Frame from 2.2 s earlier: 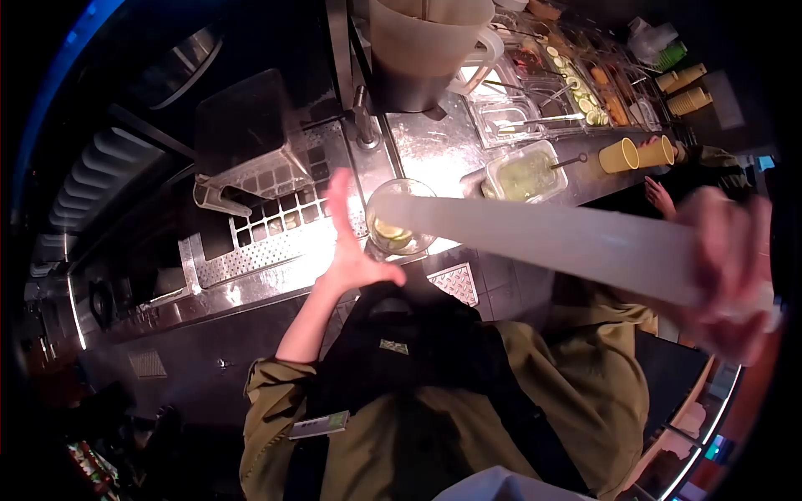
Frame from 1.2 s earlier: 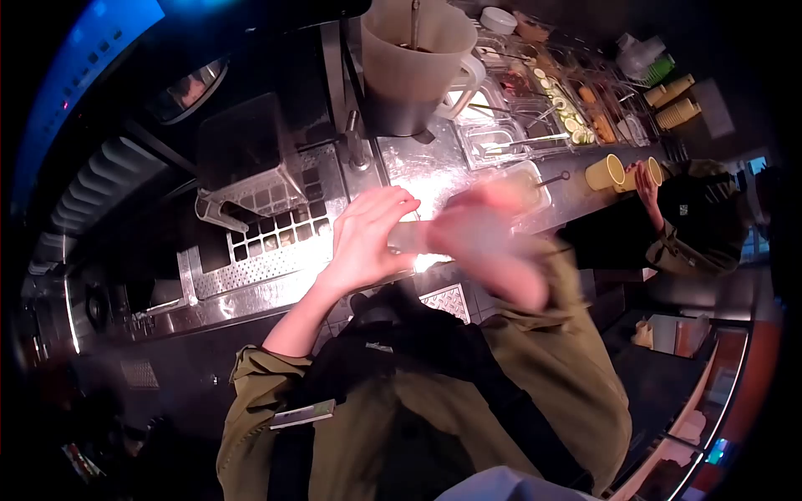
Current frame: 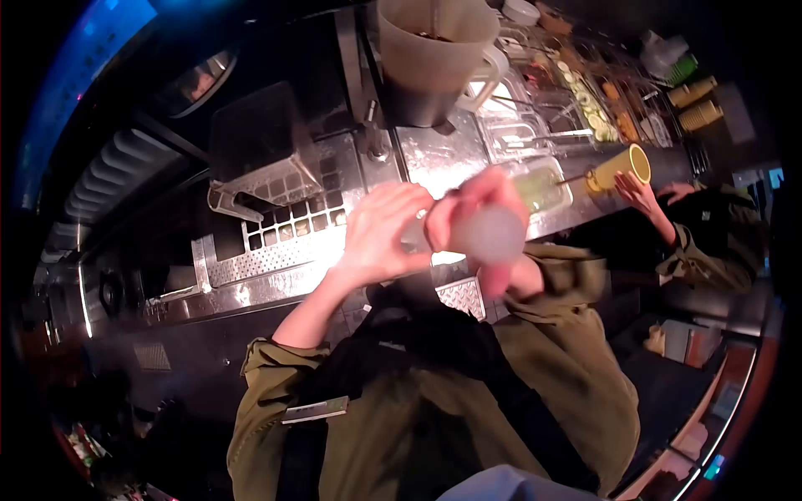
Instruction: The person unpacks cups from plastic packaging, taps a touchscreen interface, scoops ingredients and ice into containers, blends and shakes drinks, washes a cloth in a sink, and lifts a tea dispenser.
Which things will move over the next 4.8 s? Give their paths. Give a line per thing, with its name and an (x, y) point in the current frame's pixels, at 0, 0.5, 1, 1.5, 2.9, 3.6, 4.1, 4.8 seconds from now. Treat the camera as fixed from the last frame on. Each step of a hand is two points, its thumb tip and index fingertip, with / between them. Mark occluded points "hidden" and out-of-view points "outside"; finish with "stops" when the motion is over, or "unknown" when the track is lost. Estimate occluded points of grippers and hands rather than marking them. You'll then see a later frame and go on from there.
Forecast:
long translucent plastic muddler: (457, 234) (446, 221) (447, 225) (458, 218) (512, 218) (458, 204) (445, 210) (634, 226)
left hand: (430, 246)/(429, 203) (425, 245)/(428, 202) (425, 241)/(425, 200) (426, 245)/(426, 206) (427, 243)/(427, 204) (429, 243)/(428, 206) (428, 241)/(425, 201) (414, 281)/(366, 211)
right hand: (499, 260)/(470, 202) (466, 261)/(451, 189) (414, 229)/(429, 199) (480, 245)/(454, 184) (454, 204)/(468, 189) (460, 222)/(458, 182) (420, 227)/(435, 185) (753, 304)/(759, 227)

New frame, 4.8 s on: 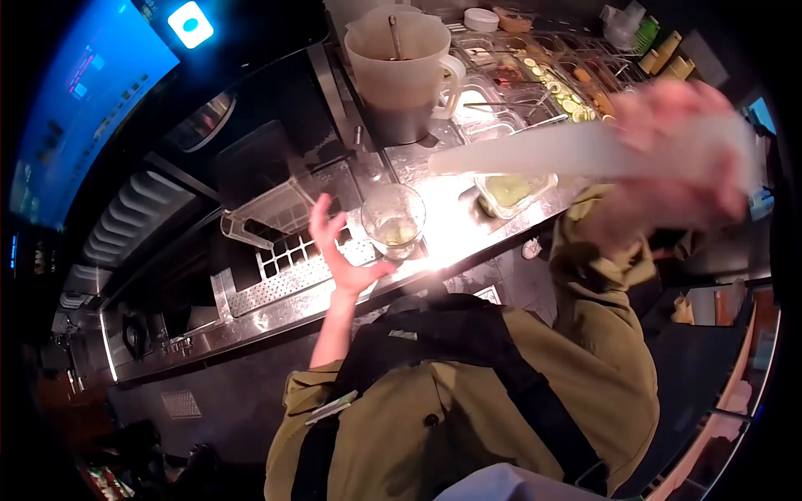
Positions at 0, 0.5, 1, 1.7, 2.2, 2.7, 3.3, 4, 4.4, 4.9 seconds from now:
long translucent plastic muddler: (576, 153) (385, 171) (388, 183) stops
clear plastic shaker cup: (393, 222) (359, 238) (410, 242) (361, 305) (326, 401) (326, 394) (318, 370) (315, 347) (317, 340) (289, 309)
tall yellow paper cup: (598, 132) (598, 132) (620, 142) (461, 282) (340, 342) (339, 333) (356, 277) (355, 269) (369, 252) (441, 134)
left hand: (407, 264)/(354, 206) (371, 244)/(312, 229) (408, 261)/(341, 190) (390, 308)/(379, 216) (334, 358)/(336, 321) (330, 331)/(338, 321) (352, 277)/(358, 286) (331, 248)/(351, 276) (323, 248)/(346, 253) (260, 306)/(225, 284)
right hand: (719, 165)/(681, 88) (404, 216)/(407, 195) (592, 144)/(632, 157) (468, 266)/(452, 232) (363, 329)/(338, 291) (348, 334)/(329, 293) (369, 291)/(363, 247) (362, 286)/(360, 240) (375, 274)/(378, 219) (420, 149)/(463, 130)

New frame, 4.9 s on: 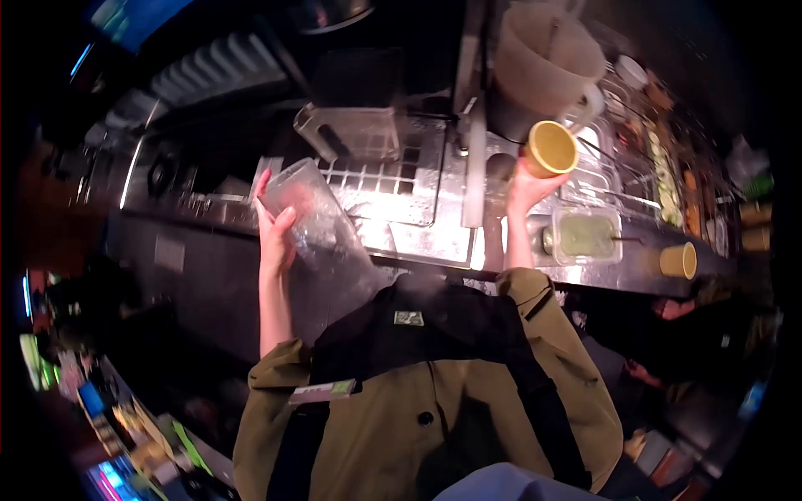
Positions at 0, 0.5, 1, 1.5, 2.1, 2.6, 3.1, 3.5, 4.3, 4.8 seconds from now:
clear plastic shaker cup: (320, 228) (374, 190) (525, 191) (543, 201) stops
left hand: (295, 210)/(272, 172) (394, 214)/(326, 179) (539, 226)/(515, 159) (378, 147)/(353, 121) (330, 133)/(308, 126) (227, 180)/(231, 179) (267, 347)/(280, 351) (236, 327)/(238, 328) (243, 296)/(246, 297) (251, 322)/(252, 322)
right hand: (523, 153)/(571, 161) (458, 204)/(481, 188) (502, 242)/(533, 227) (483, 247)/(490, 236) unknown

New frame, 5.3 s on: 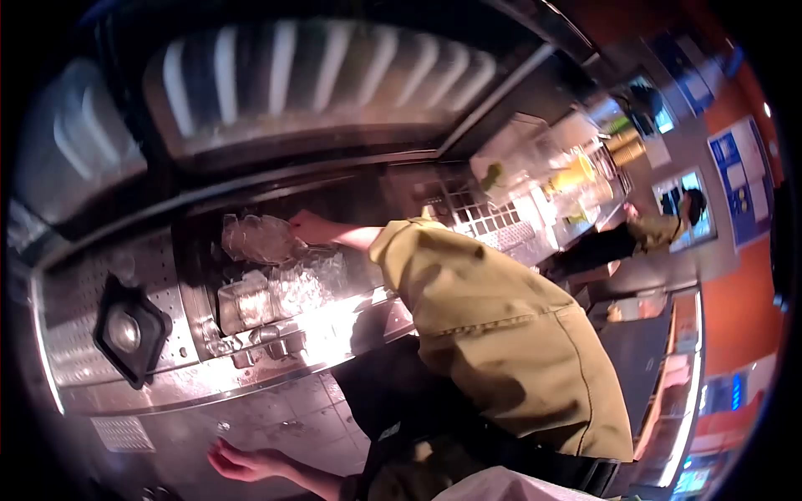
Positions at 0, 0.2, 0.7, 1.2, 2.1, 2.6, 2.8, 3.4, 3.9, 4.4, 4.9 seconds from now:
clear square blender jar: (511, 160) (511, 160) (511, 160) (519, 162) (189, 396) (113, 361) (100, 363) stops
metal ice scoop: (263, 238) (329, 223) (579, 177) (600, 167) (341, 258) (321, 286) (323, 279) (105, 263) (129, 250) (255, 307) hidden
left hand: (222, 450)/(211, 448) (210, 366)/(194, 352) (531, 168)/(516, 173) (525, 165)/(525, 169) (230, 465)/(191, 440) (96, 427)/(106, 409) (131, 459)/(130, 445) (239, 431)/(236, 425) (272, 435)/(274, 433) (239, 423)/(227, 415) (558, 223)/(558, 210)
right hand: (292, 233)/(290, 234) (368, 223)/(365, 225) (596, 178)/(591, 187) (614, 159)/(610, 163) (352, 245)/(354, 235) (324, 272)/(324, 270) (324, 261)/(326, 260) (116, 206)/(136, 200) (151, 217)/(164, 222) (265, 291)/(265, 282) (596, 221)/(601, 224)

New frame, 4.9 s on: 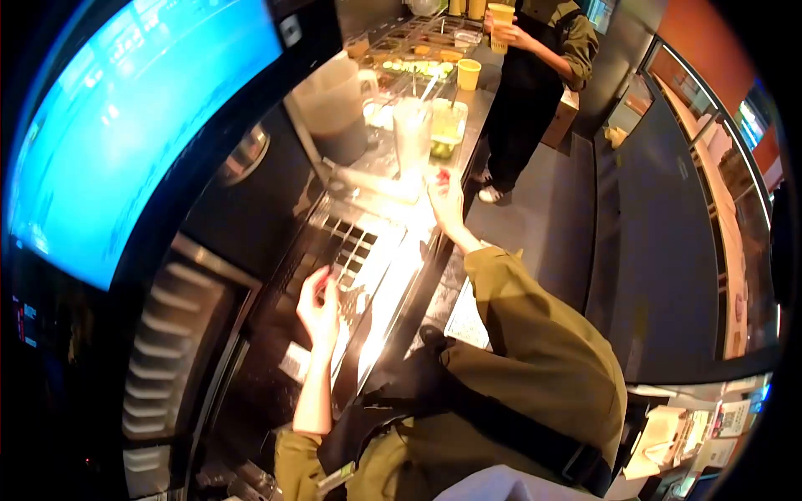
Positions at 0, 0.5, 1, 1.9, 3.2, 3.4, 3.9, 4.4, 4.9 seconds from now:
clear tub of chopped greens: hidden hidden hidden hidden outside (145, 496) (145, 494) outside hidden
black plastic spoon: hidden hidden hidden hidden hidden hidden (152, 497) outside hidden
left hand: (331, 283)/(322, 269) (397, 170)/(382, 149) (353, 280)/(342, 273) outside unknown
right hand: (413, 179)/(433, 164) (485, 132)/(496, 132) (342, 231)/(327, 194) outside outside (146, 495)/(146, 493) (148, 494)/(148, 492) outside unknown

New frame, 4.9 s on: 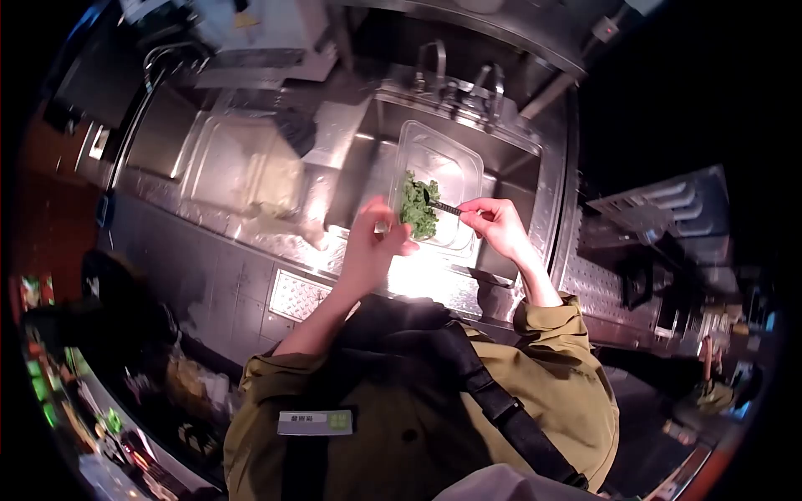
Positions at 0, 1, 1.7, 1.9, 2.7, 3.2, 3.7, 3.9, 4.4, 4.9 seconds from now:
clear tub of chopped greens: (436, 190) (315, 191) (331, 175) (331, 169) (338, 170) (333, 181) (369, 175) (384, 181) (348, 169) (359, 179)
black plastic spoon: (446, 208) (222, 156) (338, 189) (339, 190) (365, 183) (218, 153) (395, 160) (380, 181) (343, 151) (319, 137)
left hand: (408, 229)/(395, 226) (295, 216)/(289, 222) (304, 215)/(298, 221) (300, 208)/(294, 213) (304, 205)/(298, 207) (301, 216)/(302, 207) (344, 224)/(342, 216) (351, 222)/(348, 225) (322, 207)/(320, 210) (337, 213)/(333, 217)
right hand: (464, 216)/(460, 211) (271, 138)/(254, 133) (370, 188)/(362, 183) (378, 187)/(370, 184) (403, 183)/(392, 181) (277, 139)/(250, 133) (419, 176)/(418, 174) (401, 191)/(396, 185) (390, 162)/(379, 155) (389, 161)/(360, 137)

